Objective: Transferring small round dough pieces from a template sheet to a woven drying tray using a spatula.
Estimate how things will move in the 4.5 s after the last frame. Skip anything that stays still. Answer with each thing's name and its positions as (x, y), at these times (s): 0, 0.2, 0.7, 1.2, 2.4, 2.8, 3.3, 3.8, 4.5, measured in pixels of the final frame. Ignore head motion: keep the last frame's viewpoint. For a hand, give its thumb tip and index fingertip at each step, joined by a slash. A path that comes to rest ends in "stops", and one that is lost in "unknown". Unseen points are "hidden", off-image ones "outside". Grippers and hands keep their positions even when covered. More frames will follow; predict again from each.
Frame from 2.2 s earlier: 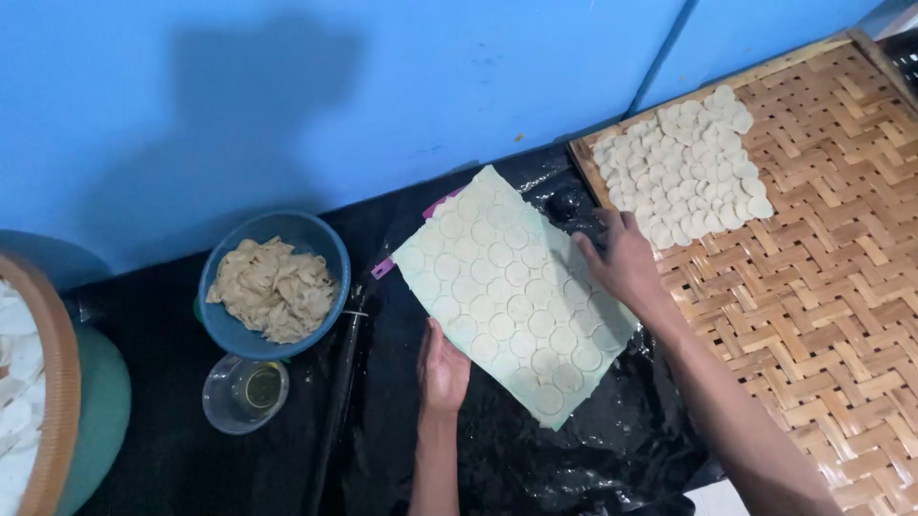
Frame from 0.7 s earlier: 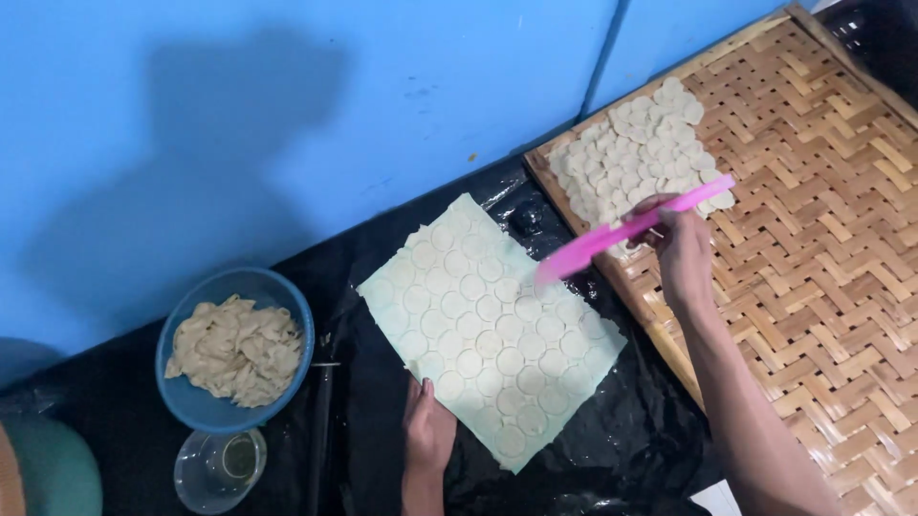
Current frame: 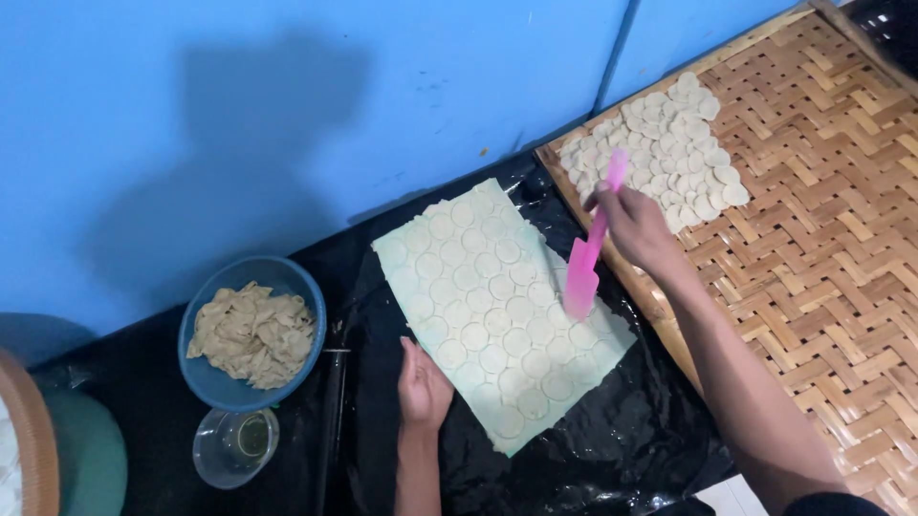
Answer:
pale green template sheet with cut dough: (499, 312) (500, 310) (487, 317) (522, 270) stops
pink spatula: (595, 236) (650, 241) (674, 265) (711, 254) (510, 285) (507, 283) (504, 279) (501, 278) (528, 280)
left hand: (406, 338)/(435, 311) (414, 332)/(432, 308) (400, 350)/(419, 325) (436, 284)/(452, 267) (415, 290)/(455, 275) stops
right hand: (603, 186)/(590, 210) (686, 226)/(670, 226) (739, 303)/(714, 286) (752, 310)/(727, 292) (535, 318)/(535, 296) (533, 319)/(525, 281) (534, 310)/(524, 277) (533, 308)/(518, 277) (564, 312)/(544, 291)

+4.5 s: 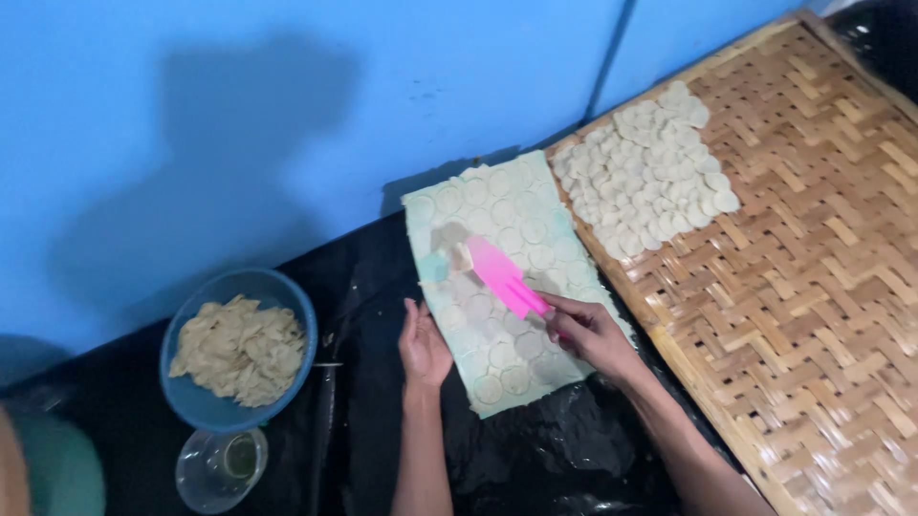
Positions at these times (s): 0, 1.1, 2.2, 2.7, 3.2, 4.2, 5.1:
pink spatula: (516, 288) (680, 312) (492, 271) (488, 263) (487, 262) (487, 266) (480, 274)
round dough piece: (460, 258) (631, 265) stops
right hand: (553, 320)/(533, 299) (690, 344)/(697, 317) (517, 299)/(512, 265) (515, 294)/(503, 260) (516, 295)/(504, 259) (516, 289)/(504, 260) (518, 298)/(500, 282)

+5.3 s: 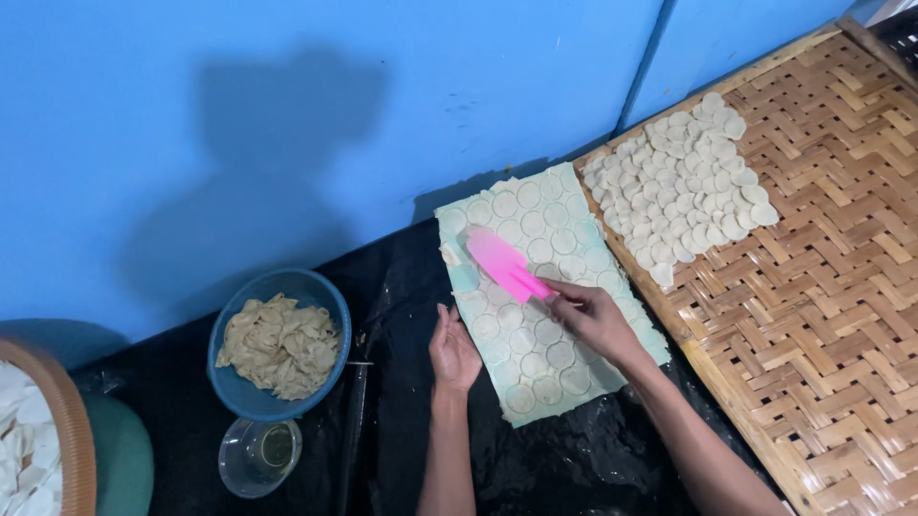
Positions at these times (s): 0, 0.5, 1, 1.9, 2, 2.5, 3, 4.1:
pink spatula: (519, 277) (436, 238) (451, 214) (544, 265) (543, 266) (562, 257) (552, 263) (538, 270)
right hand: (554, 305)/(536, 284) (451, 270)/(469, 257) (463, 245)/(478, 242) (567, 289)/(569, 271) (566, 290)/(567, 272) (583, 284)/(583, 269) (569, 302)/(572, 273) (552, 304)/(553, 284)

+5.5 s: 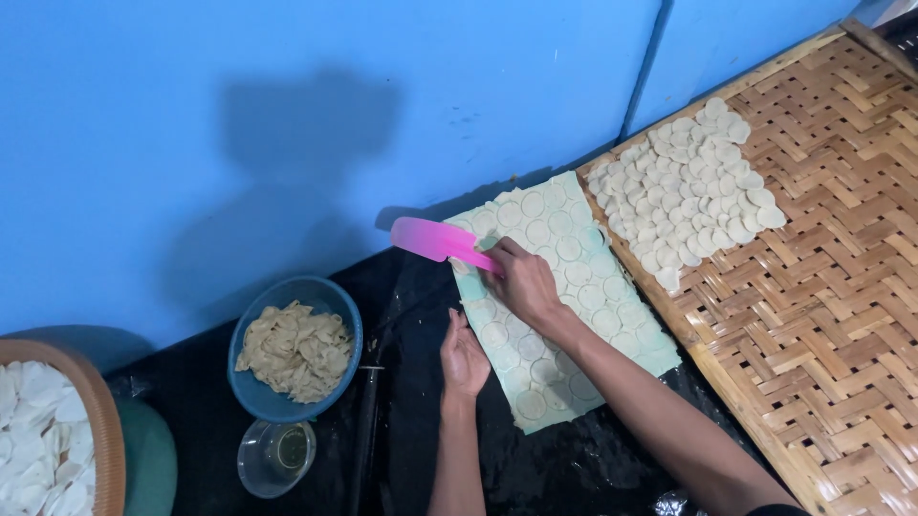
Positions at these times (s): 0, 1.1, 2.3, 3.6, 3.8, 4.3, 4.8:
pale green template sheet with cut dough: (555, 300) (555, 300) (534, 305) (552, 294) stops
pink spatula: (453, 247) (546, 189) (754, 99) (428, 238) (437, 231) (487, 207) (478, 218)
round dough piece: (489, 244) (535, 230) (734, 120) hidden hidden hidden hidden
left hand: (449, 311)/(484, 296) (451, 309)/(486, 295) (434, 323)/(466, 307) (446, 308)/(476, 290) stops
right hand: (487, 270)/(486, 255) (533, 236)/(536, 234) (767, 134)/(762, 130) (451, 274)/(458, 264) (456, 265)/(458, 258) (481, 248)/(483, 247) (480, 256)/(495, 247)

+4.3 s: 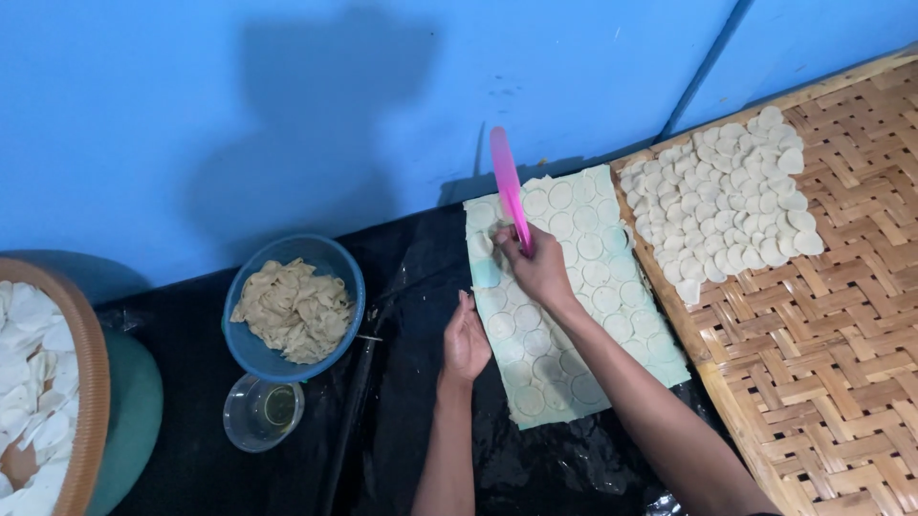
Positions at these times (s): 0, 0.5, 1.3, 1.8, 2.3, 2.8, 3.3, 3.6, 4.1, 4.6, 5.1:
pale green template sheet with cut dough: (571, 295) (570, 298) (568, 301) (568, 303) (561, 303) (552, 308) (554, 308) (555, 299) (559, 317) (543, 316) (581, 316)
pink spatula: (512, 195) (502, 206) (544, 264) (529, 270) (632, 256) (852, 229) (846, 225) (872, 245) (754, 321) (849, 346) (774, 345)
round dough piece: (486, 242) (490, 244) (485, 249) (479, 250) (577, 220) (813, 177) (795, 176) hidden hidden hidden hidden
left hand: (459, 296)/(492, 283) (459, 295)/(491, 283) (460, 298)/(490, 285) (460, 297)/(490, 284) (456, 297)/(488, 286) (460, 298)/(485, 286) (465, 299)/(489, 285) (453, 293)/(481, 280) (477, 306)/(489, 299) (456, 316)/(468, 304) (481, 301)/(495, 291)
right hand: (499, 236)/(501, 236) (499, 246)/(515, 238) (562, 289)/(569, 285) (540, 292)/(552, 292) (649, 286)/(652, 285) (855, 250)/(861, 249) (852, 252)/(873, 245) (872, 288)/(883, 284) (756, 359)/(768, 352) (841, 392)/(850, 385) (789, 393)/(796, 378)

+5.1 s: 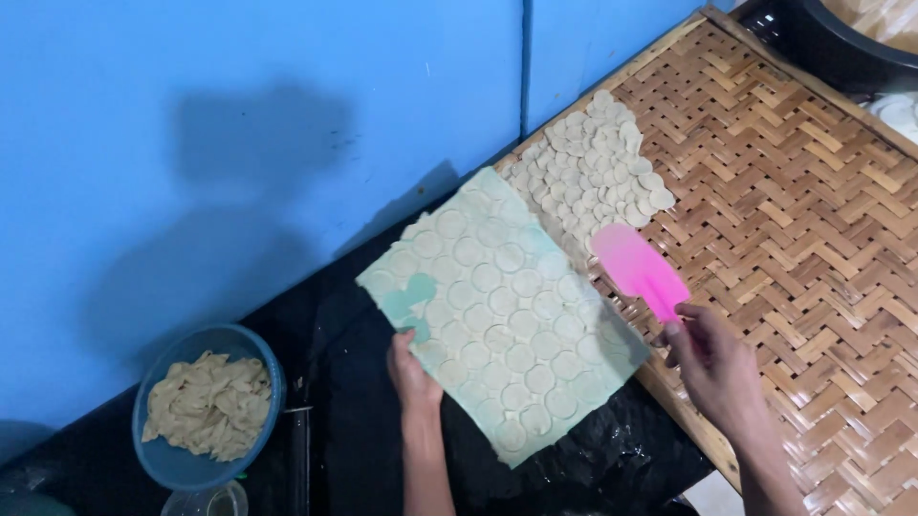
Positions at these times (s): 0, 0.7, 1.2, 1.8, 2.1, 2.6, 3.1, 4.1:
pink spatula: (654, 288) (626, 307) (624, 308) (614, 309) (627, 294) (688, 179) (694, 171) (578, 259)
round dough piece: (552, 265) (552, 265) (552, 265) (564, 272) (582, 254) (647, 156) (641, 152) hidden
left hand: (404, 333)/(418, 319) (420, 325)/(432, 306) stops
right hand: (676, 326)/(680, 310) (645, 347)/(645, 326) (643, 343)/(644, 341) (639, 342)/(634, 325) (651, 330)/(643, 319) (694, 202)/(706, 197) (702, 193)/(712, 191) (596, 290)/(602, 278)

